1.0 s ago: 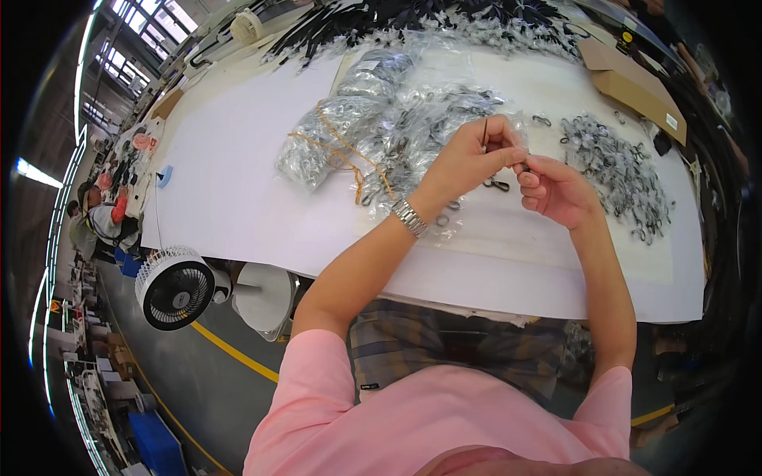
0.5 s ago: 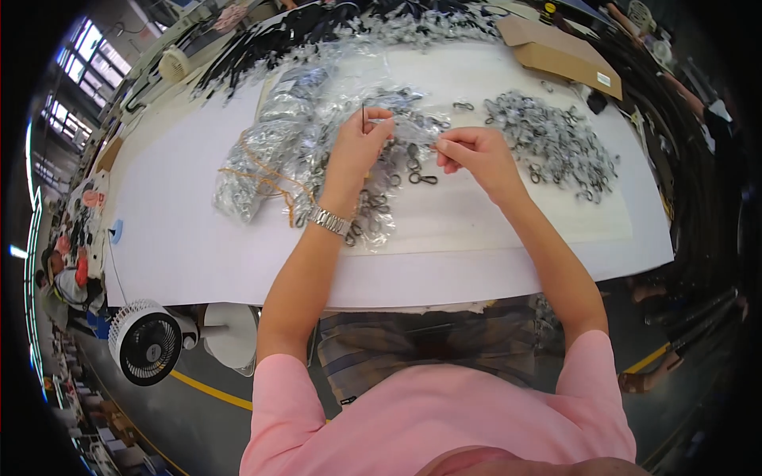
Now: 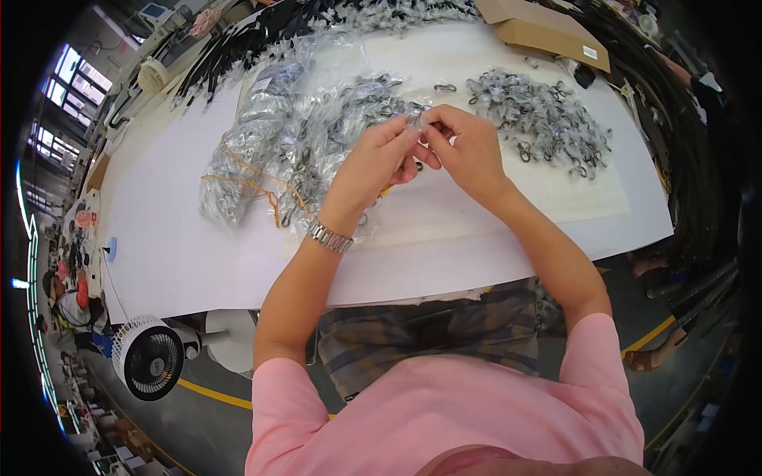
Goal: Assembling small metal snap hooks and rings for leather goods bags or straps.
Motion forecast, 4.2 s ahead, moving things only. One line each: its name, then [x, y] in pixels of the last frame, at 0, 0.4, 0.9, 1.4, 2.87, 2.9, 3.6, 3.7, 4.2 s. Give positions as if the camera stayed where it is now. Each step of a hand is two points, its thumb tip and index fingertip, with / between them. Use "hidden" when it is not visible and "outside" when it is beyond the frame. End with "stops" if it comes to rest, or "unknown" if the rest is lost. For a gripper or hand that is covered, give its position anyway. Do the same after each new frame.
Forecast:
yellow-handled thread snips: [391, 176] [385, 166] [392, 177] [369, 107] [402, 126] [399, 125] [372, 131] [361, 122] [393, 147]
small clear plastic sleeve: [417, 125] [410, 121] [412, 126] [387, 114] [428, 140] [426, 142] [406, 131] [397, 116] [417, 125]
dark metal snap hook: hidden hidden hidden hidden [439, 135] [437, 136] [423, 143] [433, 132] [426, 133]
left hand: [419, 134]/[430, 140] [408, 125]/[421, 132] [412, 130]/[420, 139] [377, 108]/[392, 107] [426, 138]/[417, 146] [424, 138]/[415, 146] [405, 120]/[396, 134] [400, 113]/[395, 126] [421, 134]/[429, 140]
right hand: [427, 128]/[427, 122] [424, 128]/[428, 124] [425, 132]/[430, 130] [424, 153]/[422, 127] [440, 137]/[435, 133] [438, 139]/[433, 135] [417, 144]/[418, 159] [428, 129]/[422, 143] [433, 109]/[407, 116]

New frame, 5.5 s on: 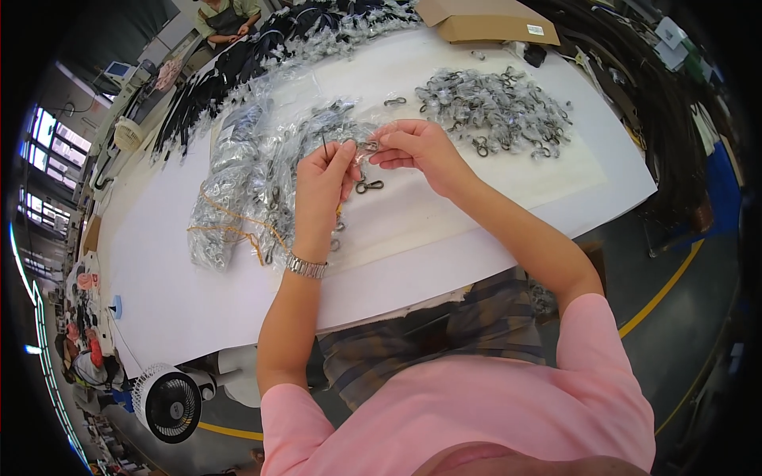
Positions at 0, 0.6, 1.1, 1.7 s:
yellow-handled thread snips: [327, 159] [352, 172] [355, 165] [357, 184]
small clear plastic sleeve: [361, 142] [379, 167] [386, 147] [375, 146]
dark metal snap hook: [373, 146] [383, 171] [388, 136] [388, 150]
left hand: [355, 144]/[360, 161] [372, 163]/[364, 170] [379, 153]/[380, 156] [380, 156]/[392, 165]
right hand: [385, 133]/[374, 137] [381, 173]/[382, 178] [381, 131]/[372, 141] [394, 115]/[368, 125]

